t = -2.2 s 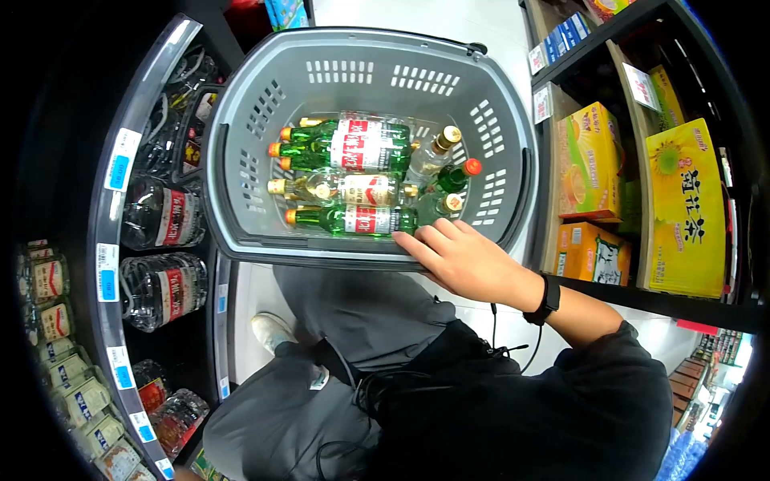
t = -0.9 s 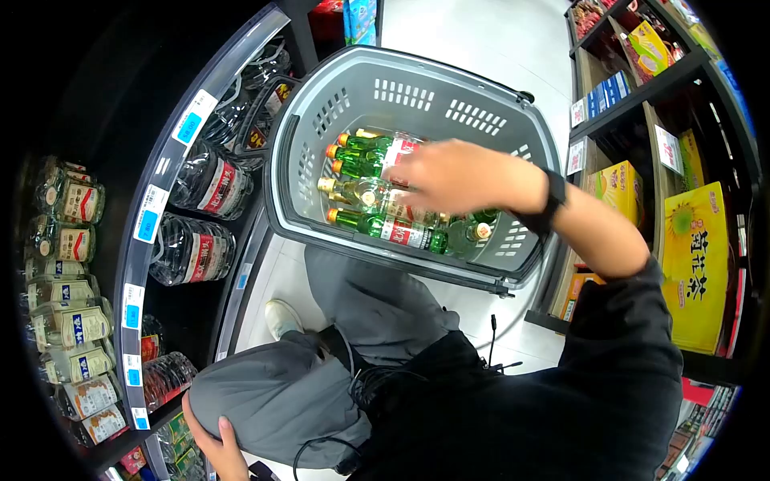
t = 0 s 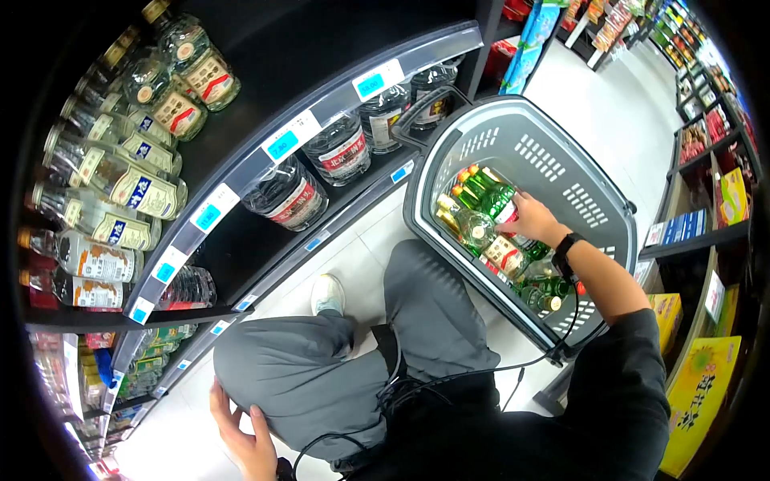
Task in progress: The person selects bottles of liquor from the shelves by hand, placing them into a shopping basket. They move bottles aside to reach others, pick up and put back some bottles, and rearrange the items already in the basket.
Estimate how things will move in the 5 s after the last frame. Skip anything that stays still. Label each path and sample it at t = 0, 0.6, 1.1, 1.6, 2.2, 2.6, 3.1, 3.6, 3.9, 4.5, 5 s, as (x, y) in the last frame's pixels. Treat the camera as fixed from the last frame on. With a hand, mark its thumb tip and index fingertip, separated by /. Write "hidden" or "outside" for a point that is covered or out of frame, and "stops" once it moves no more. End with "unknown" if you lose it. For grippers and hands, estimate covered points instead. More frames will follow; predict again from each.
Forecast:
green liquor bottle with red and white label: (502, 206) (504, 209) (510, 205) (563, 126) outside outside (229, 4) (216, 5) (214, 6) (220, 12) (220, 12)
left hand: (251, 405)/(224, 382) (248, 409)/(216, 381) (246, 409)/(214, 383) (246, 393)/(221, 375) (283, 400)/(210, 344) (153, 243)/(164, 200) (241, 142)/(242, 136) (265, 140)/(265, 136) (266, 139)/(266, 135) (281, 139)/(281, 135) (271, 139)/(279, 133)
right hand: (499, 226)/(516, 205) (501, 224)/(517, 209) (505, 218)/(521, 199) (558, 128)/(558, 121) outside outside (214, 16)/(235, 3) (208, 21)/(232, 2) (206, 23)/(230, 2) outside (503, 177)/(503, 178)

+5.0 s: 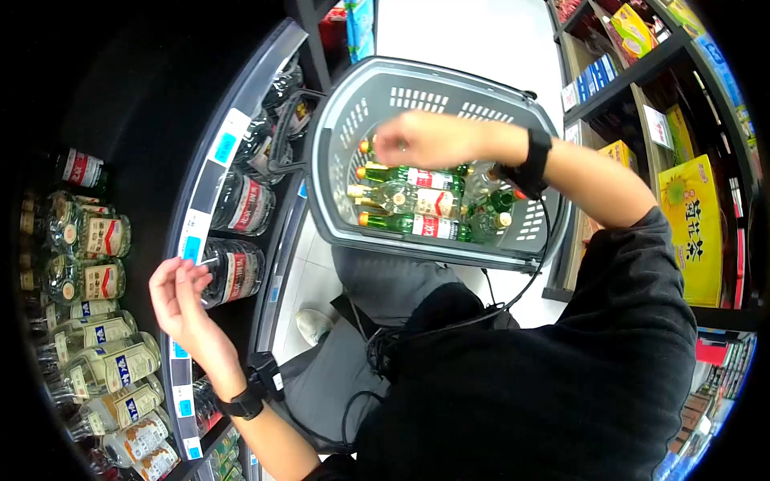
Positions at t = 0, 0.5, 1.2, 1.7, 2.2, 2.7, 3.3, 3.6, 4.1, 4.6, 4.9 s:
clear liquor bottle with gold cap and cream label: (411, 200) (406, 198) (430, 171) (205, 110) (77, 259) (82, 294) stops
left hand: (177, 266)/(180, 255) (187, 277)/(188, 268) (200, 273)/(201, 265) (189, 283)/(193, 270) (146, 321)/(128, 290) (140, 322)/(123, 303) (128, 326)/(114, 308) stops
right hand: (382, 158)/(385, 155) (400, 210)/(403, 180) (427, 186)/(433, 142) (218, 142)/(213, 45) (83, 301)/(60, 226) (83, 331)/(60, 265) (100, 318)/(65, 264) (99, 321)/(65, 266) (101, 319)/(64, 266) (98, 325)/(63, 268) (98, 326)/(65, 269)

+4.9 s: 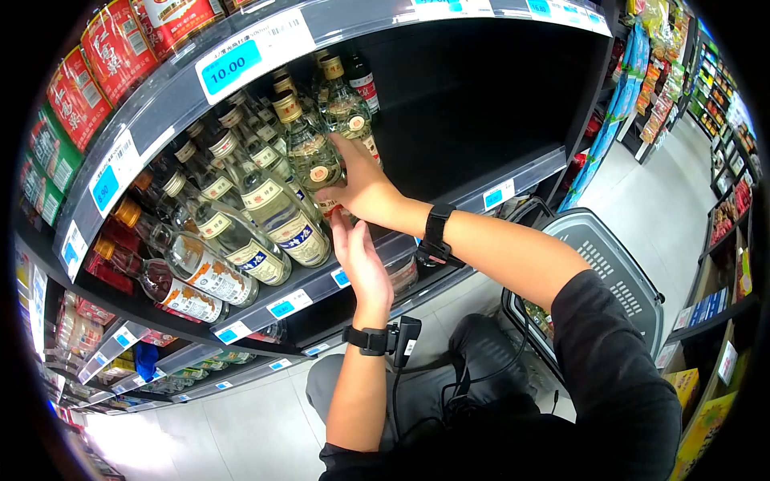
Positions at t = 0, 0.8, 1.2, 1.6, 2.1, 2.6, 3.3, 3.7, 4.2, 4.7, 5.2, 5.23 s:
clear liquor bottle with gold cap and cream label: (315, 162) (319, 180) stops
green liquor bottle with red and white label: (572, 294) (572, 294) (572, 294) (572, 294) (572, 294) (574, 294) (566, 289) (592, 279) (564, 171) (443, 101) (402, 100) (401, 101)
left hand: (357, 219)/(344, 197) (350, 223)/(338, 204) (384, 248)/(382, 217) (399, 251)/(393, 231) (413, 247)/(407, 229) unknown
right hand: (319, 192)/(333, 134) (383, 196)/(382, 157) (593, 256)/(591, 250) (582, 305)/(581, 304) (598, 299)/(594, 297) (580, 295)/(585, 289) (563, 303)/(564, 279) (589, 295)/(599, 263) (558, 162)/(557, 158) (422, 79)/(436, 80) (384, 75)/(398, 65) (384, 76)/(398, 66)

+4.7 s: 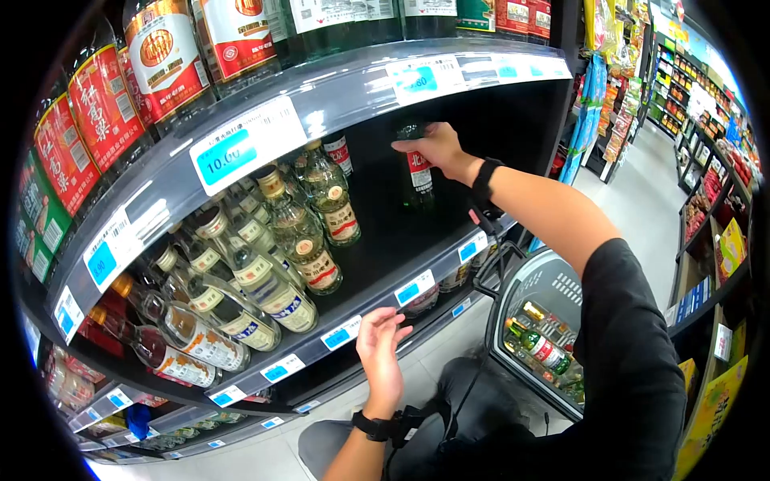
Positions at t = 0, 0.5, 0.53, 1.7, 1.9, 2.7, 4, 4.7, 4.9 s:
green liquor bottle with red and white label: (415, 162) (374, 161) (373, 162) hidden hidden (364, 140) stops
left hand: (389, 319)/(391, 309) (369, 319)/(370, 309) (368, 318)/(370, 309) (374, 309)/(376, 302) (373, 307)/(375, 300) (389, 292)/(373, 272) (382, 292)/(364, 272) (391, 291)/(375, 273) (390, 291)/(375, 273)
right hand: (394, 143)/(408, 141) (357, 139)/(370, 127) (357, 138)/(369, 127) (357, 155)/(366, 135) (362, 151)/(373, 132) (555, 410)/(560, 384) (555, 411)/(559, 382) (538, 350)/(547, 333) (530, 355)/(541, 330)

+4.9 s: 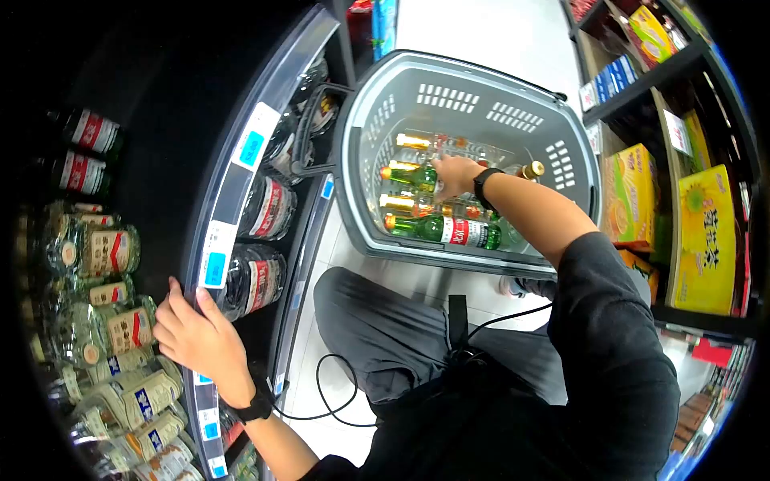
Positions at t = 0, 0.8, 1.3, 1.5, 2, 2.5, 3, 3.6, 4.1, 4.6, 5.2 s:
green liquor bottle with red and white label: (433, 179) (456, 164) (221, 23) (148, 59) (94, 150) (92, 151) (85, 159) (85, 167) (86, 168) (85, 172) (73, 182)
left hand: (197, 286)/(171, 278) (198, 294)/(168, 284) (196, 296)/(166, 285) (197, 295)/(166, 285) (203, 295)/(168, 282) (202, 296)/(168, 281) (204, 295)/(168, 280) (203, 295)/(170, 282) (204, 296)/(170, 281) (206, 295)/(172, 282) (422, 229)/(409, 187)
right hand: (440, 201)/(438, 162) (467, 187)/(456, 135) (164, 28)/(220, 8) (101, 70)/(138, 47) (59, 169)/(74, 127) (71, 171)/(78, 133) (84, 182)/(82, 138) (86, 179)/(83, 140) (89, 186)/(83, 142) (89, 188)/(87, 152) (586, 83)/(567, 76)

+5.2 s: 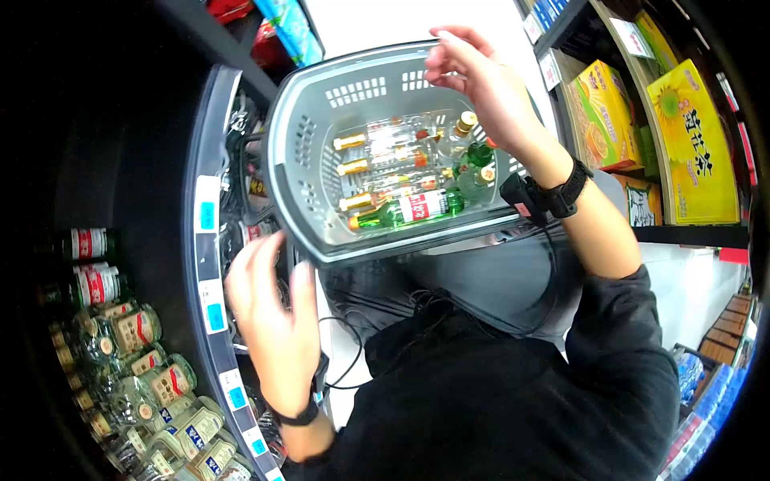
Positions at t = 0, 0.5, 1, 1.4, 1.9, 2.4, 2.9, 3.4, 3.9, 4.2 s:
green liquor bottle with red and white label: (410, 209) (419, 204) (409, 212) (402, 214) (409, 207) (407, 206) (393, 201) (325, 180) (172, 379) (89, 307)
left hand: (320, 256)/(298, 225) (409, 213)/(402, 194) (385, 227)/(378, 197) (373, 232)/(375, 200) (378, 229)/(380, 199) (371, 225)/(377, 202) (340, 206)/(343, 195) (217, 205)/(224, 182) (133, 435)/(125, 419) (186, 436)/(149, 427)
right hand: (445, 35)/(428, 36) (572, 36)/(551, 30) (568, 36)/(549, 34) (549, 44)/(532, 47) (527, 54)/(508, 58) (518, 51)/(498, 57) (489, 52)/(474, 62) (369, 213)/(360, 137) (222, 330)/(167, 273) (157, 313)/(140, 256)

